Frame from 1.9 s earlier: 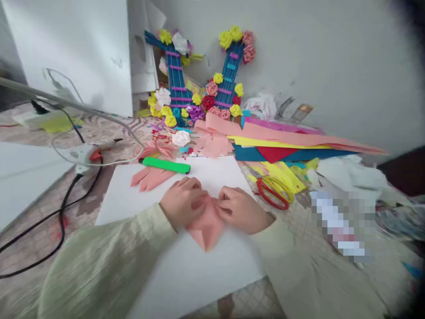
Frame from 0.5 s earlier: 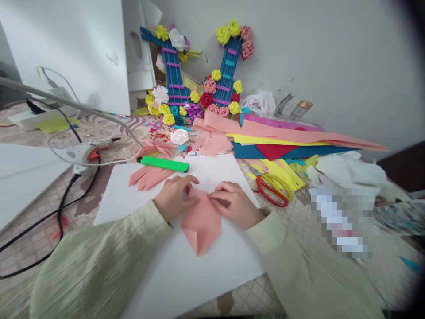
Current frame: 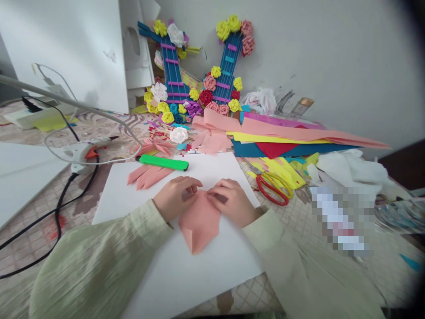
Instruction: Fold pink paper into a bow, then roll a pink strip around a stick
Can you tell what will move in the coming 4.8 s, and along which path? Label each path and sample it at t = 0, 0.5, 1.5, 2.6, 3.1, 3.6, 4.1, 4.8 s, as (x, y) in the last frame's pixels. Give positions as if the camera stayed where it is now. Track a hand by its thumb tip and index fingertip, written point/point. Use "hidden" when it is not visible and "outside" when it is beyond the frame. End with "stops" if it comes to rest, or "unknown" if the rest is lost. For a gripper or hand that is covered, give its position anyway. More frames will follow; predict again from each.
left hand: (193, 195)/(202, 188) (194, 194)/(200, 192) (197, 201)/(201, 207) (199, 204)/(203, 207) (199, 204)/(204, 209) (198, 204)/(204, 209) (198, 205)/(204, 209) (198, 209)/(203, 210)
right hand: (211, 196)/(208, 196) (211, 198)/(208, 198) (211, 199)/(202, 198) (210, 199)/(203, 195) (211, 199)/(201, 202) stops

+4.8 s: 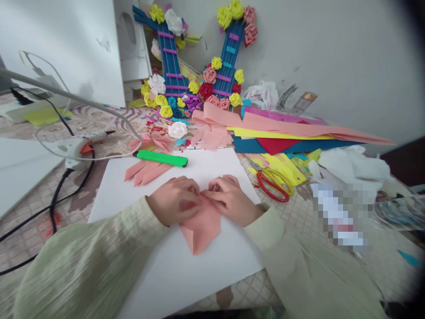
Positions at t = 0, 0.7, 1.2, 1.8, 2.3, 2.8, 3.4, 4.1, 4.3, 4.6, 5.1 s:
left hand: (198, 206)/(203, 207) (196, 209)/(202, 209) (196, 218)/(203, 208) (197, 222)/(195, 212) (196, 225)/(194, 213) (195, 220)/(199, 210) (198, 200)/(200, 204) (195, 194)/(205, 189) (195, 195)/(205, 193) stops
right hand: (212, 197)/(200, 198) (212, 197)/(200, 194) (211, 197)/(200, 194) (211, 197)/(201, 194) (211, 197)/(201, 195) (212, 196)/(202, 183) (210, 202)/(209, 197) (212, 201)/(204, 201) stops

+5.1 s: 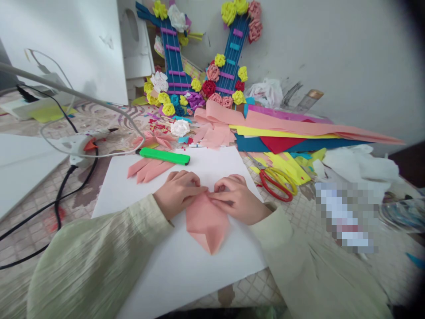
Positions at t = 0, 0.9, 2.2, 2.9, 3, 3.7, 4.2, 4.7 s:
folded pink paper piece: (207, 221) (207, 220) (209, 227) (211, 211) (211, 210) (211, 198) (211, 193) (212, 193)
left hand: (198, 192)/(209, 192) (198, 194)/(204, 187) (199, 202)/(199, 189) (197, 213)/(202, 199) (198, 206)/(200, 195) (197, 208)/(198, 210) (197, 204)/(201, 205) (202, 213)/(201, 204)
right hand: (214, 200)/(206, 199) (214, 201)/(206, 199) (216, 201)/(206, 200) (221, 195)/(215, 193) (226, 190)/(217, 187) (231, 204)/(223, 203) (227, 200)/(222, 200) (225, 199)/(223, 201)

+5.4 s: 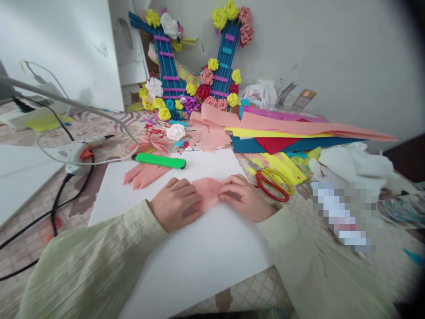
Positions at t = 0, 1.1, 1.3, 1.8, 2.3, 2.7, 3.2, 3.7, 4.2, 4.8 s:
left hand: (202, 211)/(201, 203) (194, 202)/(197, 202) (193, 201)/(196, 201) (194, 199)/(195, 201) (192, 198)/(192, 200) stops

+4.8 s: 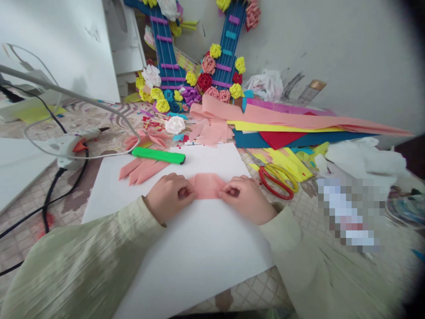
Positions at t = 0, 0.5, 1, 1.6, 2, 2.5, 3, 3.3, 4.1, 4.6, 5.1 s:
folded pink paper piece: (207, 186) (207, 186) (204, 186) (203, 186) (204, 187) (206, 188) (206, 188) (209, 188) (205, 199) (201, 196) (201, 189)
left hand: (192, 194)/(189, 198) (193, 195)/(189, 198) (192, 193)/(184, 194) (193, 192)/(185, 188) (193, 193)/(184, 189) (193, 194)/(184, 189) (187, 193)/(180, 190) (191, 196)/(191, 195) (193, 197)/(195, 199) (192, 188)/(197, 186) (186, 192)/(190, 183)
right hand: (220, 193)/(226, 199) (220, 193)/(226, 199) (219, 193)/(218, 194) (210, 202)/(193, 199) (224, 199)/(212, 206) (233, 201)/(223, 209) (233, 201)/(227, 212) (234, 201)/(225, 209) (228, 189)/(213, 177) (227, 192)/(215, 189) (224, 194)/(217, 196)

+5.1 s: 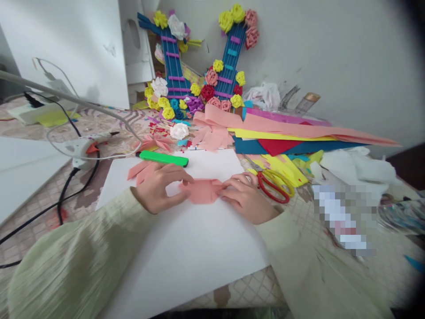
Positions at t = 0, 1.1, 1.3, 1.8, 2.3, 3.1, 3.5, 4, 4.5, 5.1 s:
left hand: (189, 192)/(193, 185) (194, 195)/(196, 197) (195, 194)/(196, 196) (195, 194)/(198, 195) (194, 198)/(196, 197) (192, 195)/(195, 198) (192, 195)/(195, 197) (193, 195)/(195, 195) (193, 192)/(192, 193) (196, 190)/(188, 194)

